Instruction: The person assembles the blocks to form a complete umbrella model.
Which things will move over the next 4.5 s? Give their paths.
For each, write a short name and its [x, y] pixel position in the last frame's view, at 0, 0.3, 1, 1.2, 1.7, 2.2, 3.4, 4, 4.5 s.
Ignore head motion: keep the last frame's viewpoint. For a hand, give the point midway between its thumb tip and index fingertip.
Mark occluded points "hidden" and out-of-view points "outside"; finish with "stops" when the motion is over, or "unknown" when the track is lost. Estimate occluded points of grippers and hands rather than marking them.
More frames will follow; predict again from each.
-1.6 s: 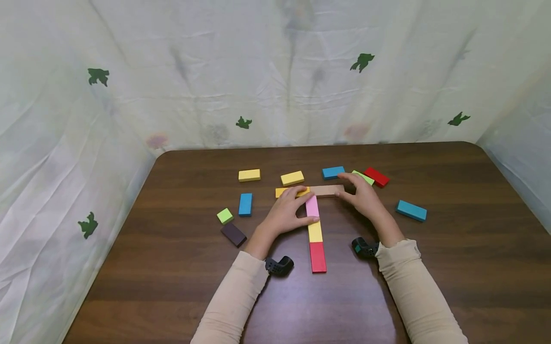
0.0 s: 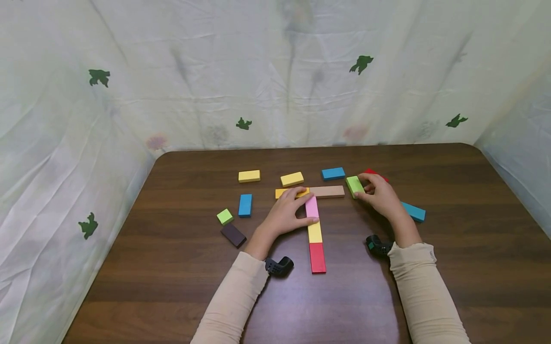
right hand: [348, 185] [347, 185] [345, 184] [344, 184] [341, 184] [340, 185] [338, 182] [332, 171] unknown

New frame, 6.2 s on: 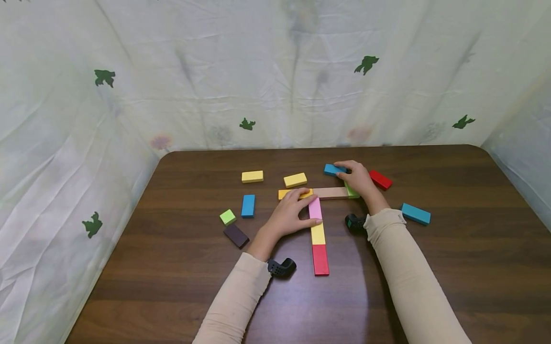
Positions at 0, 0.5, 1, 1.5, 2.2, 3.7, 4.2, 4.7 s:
right hand: [327, 168] [329, 166] [330, 166] [331, 166] [333, 166] [346, 161] [359, 167] [367, 172]

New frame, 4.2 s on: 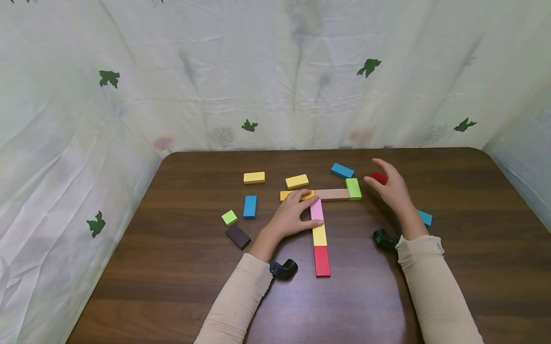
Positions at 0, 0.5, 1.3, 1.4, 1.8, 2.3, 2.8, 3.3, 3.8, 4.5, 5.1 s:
red block: [379, 178] [379, 178] [381, 181] [381, 181] [382, 181] [381, 175] [375, 168] [361, 159] [346, 157] [332, 158] [327, 160]
right hand: [360, 169] [369, 174] [375, 181] [375, 182] [377, 185] [376, 178] [369, 170] [356, 162] [342, 159] [329, 159] [323, 160]

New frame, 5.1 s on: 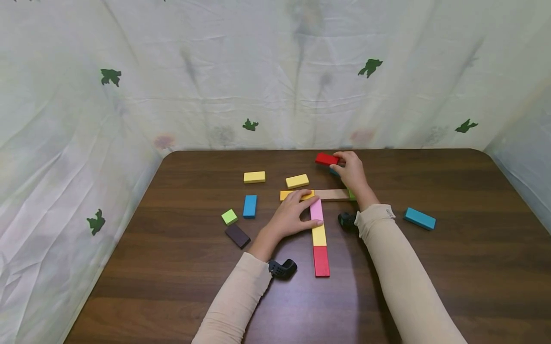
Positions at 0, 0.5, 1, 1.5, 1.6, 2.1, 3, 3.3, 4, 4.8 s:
right hand: [323, 160] [320, 160] [320, 160] [320, 162] [320, 162] [321, 163] [321, 161] [322, 160] [328, 154] [336, 170]

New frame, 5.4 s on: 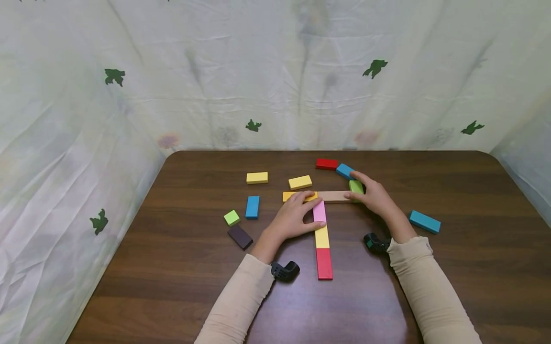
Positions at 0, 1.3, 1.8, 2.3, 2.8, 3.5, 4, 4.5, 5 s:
blue block: [252, 207] [252, 207] [252, 207] [252, 207] [257, 205] [267, 194] [272, 191] hidden hidden

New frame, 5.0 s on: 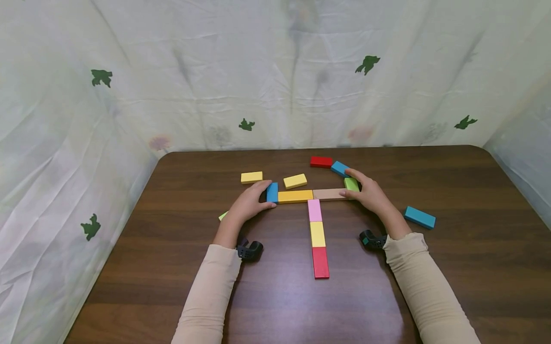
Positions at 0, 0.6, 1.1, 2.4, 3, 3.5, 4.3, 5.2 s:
yellow block: [295, 181] [295, 181] [295, 181] [295, 181] [290, 172] [281, 168] [281, 172] [281, 173]

